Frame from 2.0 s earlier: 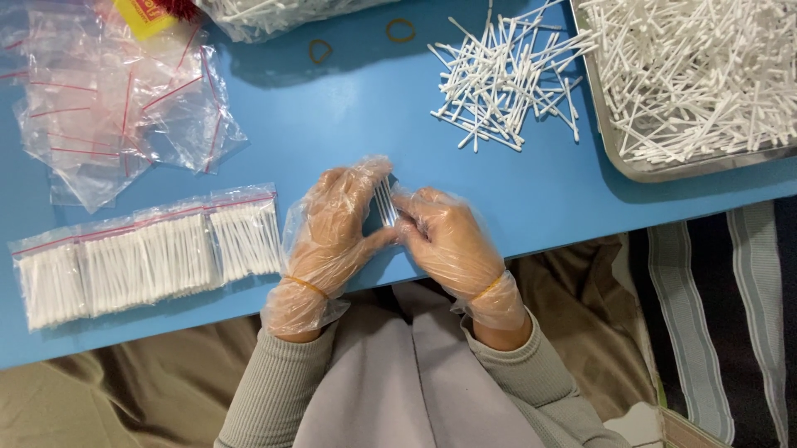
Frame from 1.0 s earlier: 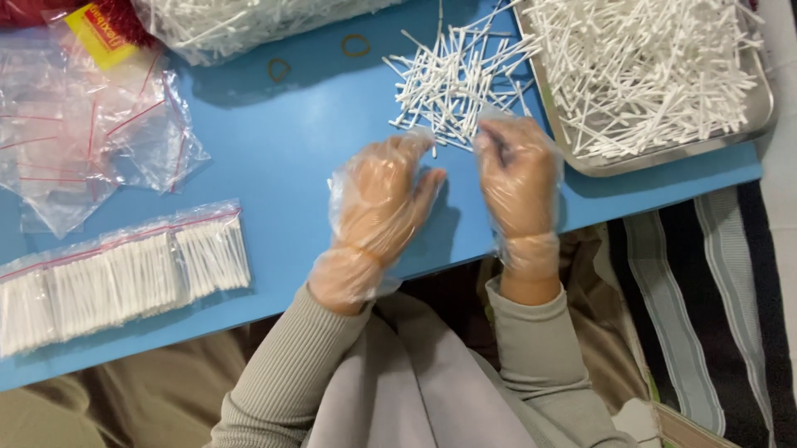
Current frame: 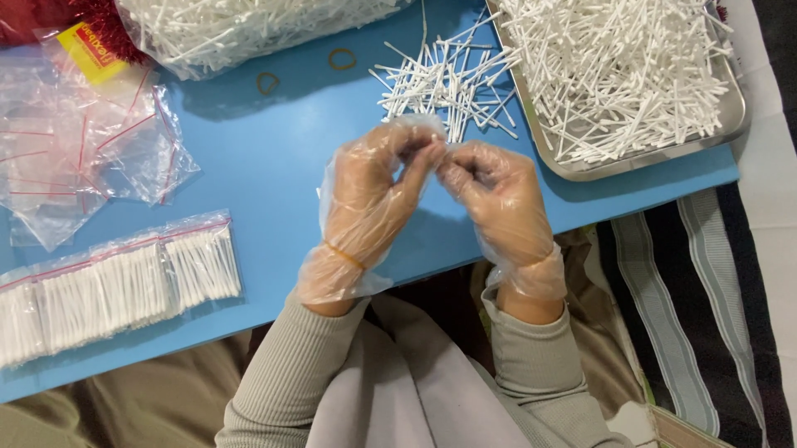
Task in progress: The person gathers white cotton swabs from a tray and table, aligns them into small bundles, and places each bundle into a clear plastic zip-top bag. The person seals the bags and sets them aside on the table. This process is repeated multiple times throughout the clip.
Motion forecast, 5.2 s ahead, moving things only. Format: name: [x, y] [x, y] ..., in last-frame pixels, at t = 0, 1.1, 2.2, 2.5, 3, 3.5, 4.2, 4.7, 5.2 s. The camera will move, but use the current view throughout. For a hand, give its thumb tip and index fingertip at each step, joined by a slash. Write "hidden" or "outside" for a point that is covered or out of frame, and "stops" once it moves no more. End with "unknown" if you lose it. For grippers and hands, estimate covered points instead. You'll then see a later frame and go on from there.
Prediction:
white cotton swab: [441, 149] [356, 203] hidden hidden hidden hidden hidden hidden hidden
white cotton swab: hidden hidden [405, 162] [389, 186] [354, 209] hidden hidden hidden hidden
white cotton swab: hidden hidden hidden hidden [391, 148] [423, 143] [412, 160] [353, 212] hidden
left hand: [449, 142]/[442, 146] [280, 197]/[289, 206] [401, 183]/[391, 195] [374, 220]/[377, 232] [303, 208]/[307, 212] [429, 165]/[411, 168] [421, 185]/[408, 202] [296, 230]/[302, 226] [405, 181]/[400, 172]
right hand: [435, 160]/[435, 174] [354, 210]/[355, 204] [421, 161]/[419, 159] [380, 197]/[380, 205] [361, 222]/[357, 218] [424, 151]/[421, 148] [404, 165]/[407, 168] [359, 219]/[364, 230] [444, 148]/[443, 143]

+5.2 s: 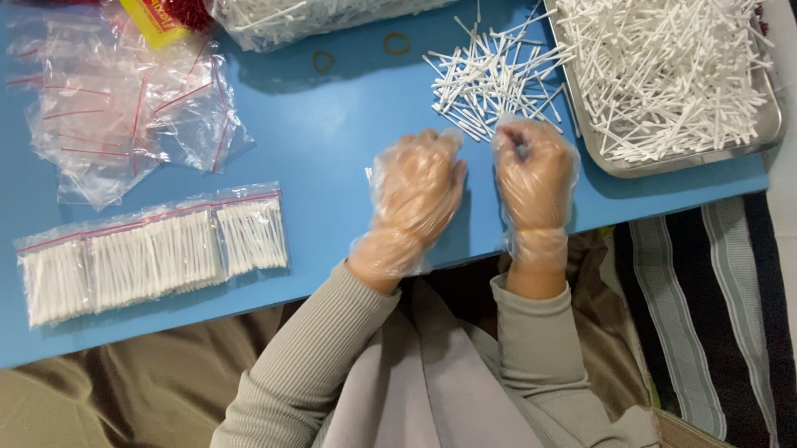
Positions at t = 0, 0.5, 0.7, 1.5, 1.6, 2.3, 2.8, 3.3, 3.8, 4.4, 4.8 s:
white cotton swab: hidden hidden [441, 92] [451, 165] [438, 176] [404, 201] stops
white cotton swab: hidden hidden hidden [476, 153] [476, 153] [476, 153] [476, 153] [478, 152] [501, 153] [466, 192] [407, 205]
left hand: [459, 164]/[454, 155] [444, 117]/[445, 108] [446, 121]/[449, 123] [442, 149]/[435, 148] [428, 160]/[423, 158] [377, 210]/[372, 204] [408, 199]/[401, 187] [441, 151]/[444, 152] [456, 172]/[449, 183] [438, 212]/[429, 230] [390, 197]/[401, 204]
right hand: [498, 134]/[498, 129] [492, 130]/[490, 128] [496, 132]/[495, 134] [451, 188]/[454, 195] [442, 197]/[444, 200] [416, 183]/[411, 186] [440, 176]/[430, 179] [486, 152]/[485, 142] [530, 149]/[543, 132] [434, 204]/[443, 204] [404, 209]/[412, 220]

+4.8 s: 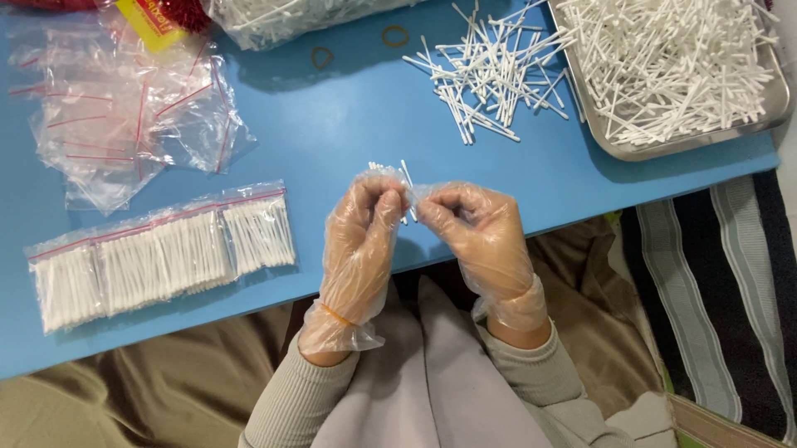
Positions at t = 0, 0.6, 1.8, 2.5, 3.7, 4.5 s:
white cotton swab: hidden hidden [463, 126] [425, 177] hidden hidden
white cotton swab: hidden hidden hidden [461, 131] [461, 131] [463, 184]
left hand: [396, 188]/[406, 195] [384, 193]/[380, 179] [467, 154]/[452, 120] [371, 195]/[362, 182] [451, 141]/[445, 129] [475, 194]/[464, 207]
right hand: [410, 200]/[418, 211] [419, 185]/[418, 188] [500, 157]/[504, 156] [437, 184]/[441, 194] [473, 149]/[471, 161] [458, 183]/[461, 183]

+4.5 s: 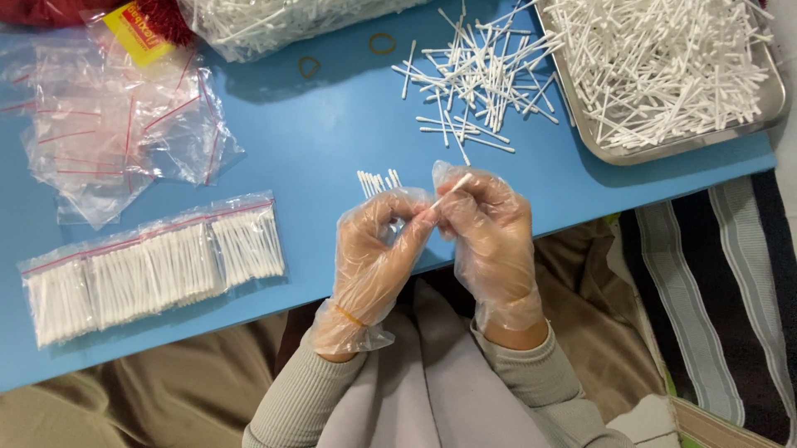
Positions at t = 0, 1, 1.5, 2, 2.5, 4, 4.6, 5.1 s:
white cotton swab: [457, 138] [457, 138] [469, 163] [469, 182] [416, 175] hidden hidden hidden
left hand: [455, 208]/[445, 220] [439, 178]/[428, 163] [455, 148]/[442, 117] [457, 188]/[456, 204] [365, 190]/[363, 194] [450, 159]/[447, 164] [451, 152]/[444, 160] [445, 161]/[436, 182]
right hand: [441, 195]/[443, 195] [468, 151]/[474, 145] [488, 159]/[480, 161] [462, 188]/[465, 190] [414, 176]/[411, 181] [473, 143]/[470, 128] [472, 143]/[470, 131] [502, 125]/[495, 123]

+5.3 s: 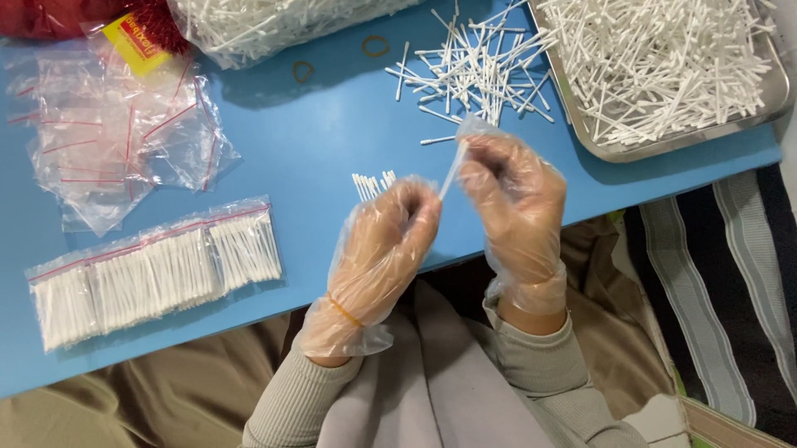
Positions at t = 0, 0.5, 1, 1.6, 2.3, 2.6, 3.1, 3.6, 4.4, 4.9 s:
white cotton swab: [452, 172] [397, 202] [403, 190] hidden hidden hidden hidden hidden hidden hidden
left hand: [440, 204]/[437, 220] [366, 199]/[379, 199] [358, 213]/[351, 202] [352, 239]/[354, 228] [123, 259]/[113, 253] [114, 232]/[105, 224] [183, 210]/[179, 200] [372, 182]/[364, 167] [412, 147]/[411, 148] [415, 165]/[404, 182]
right hand: [459, 159]/[454, 154] [413, 209]/[416, 218] [416, 195]/[423, 211] [404, 186]/[409, 204] [183, 239]/[189, 245] [169, 250]/[174, 239] [216, 225]/[212, 224] [397, 173]/[400, 176] [469, 144]/[468, 127] [443, 151]/[444, 132]

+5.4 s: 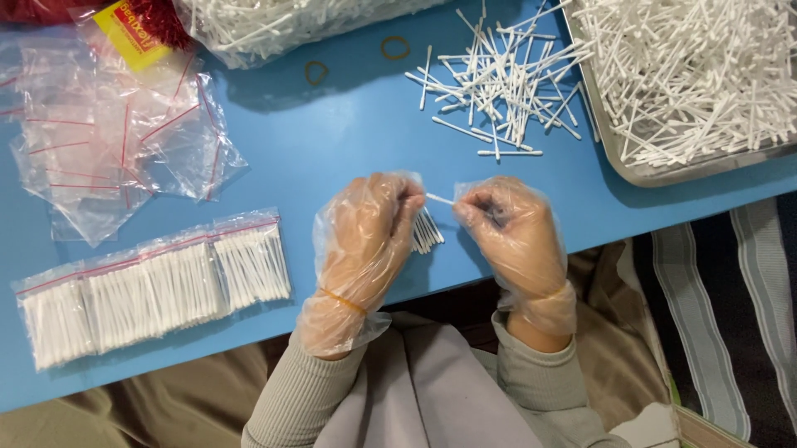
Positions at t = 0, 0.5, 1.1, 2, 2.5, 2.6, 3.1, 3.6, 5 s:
white cotton swab: [511, 153] [511, 153] [510, 159] [457, 188] [441, 214] [441, 214] hidden hidden hidden
white cotton swab: [461, 129] [461, 129] [461, 129] [461, 129] [461, 129] [461, 129] [473, 136] [482, 149] [460, 223]
left hand: [422, 197]/[412, 205] [431, 194]/[424, 182] [467, 162]/[473, 158] [381, 208]/[379, 179] [413, 218]/[404, 197] [429, 211]/[417, 192] [435, 154]/[451, 130] [448, 168]/[454, 170] [482, 156]/[477, 142]
right hand: [451, 204]/[462, 208] [449, 201]/[448, 205] [522, 158]/[522, 146] [469, 202]/[473, 202] [458, 213]/[456, 209] [485, 193]/[484, 190] [501, 153]/[508, 159] [538, 147]/[538, 147] [505, 154]/[515, 152]

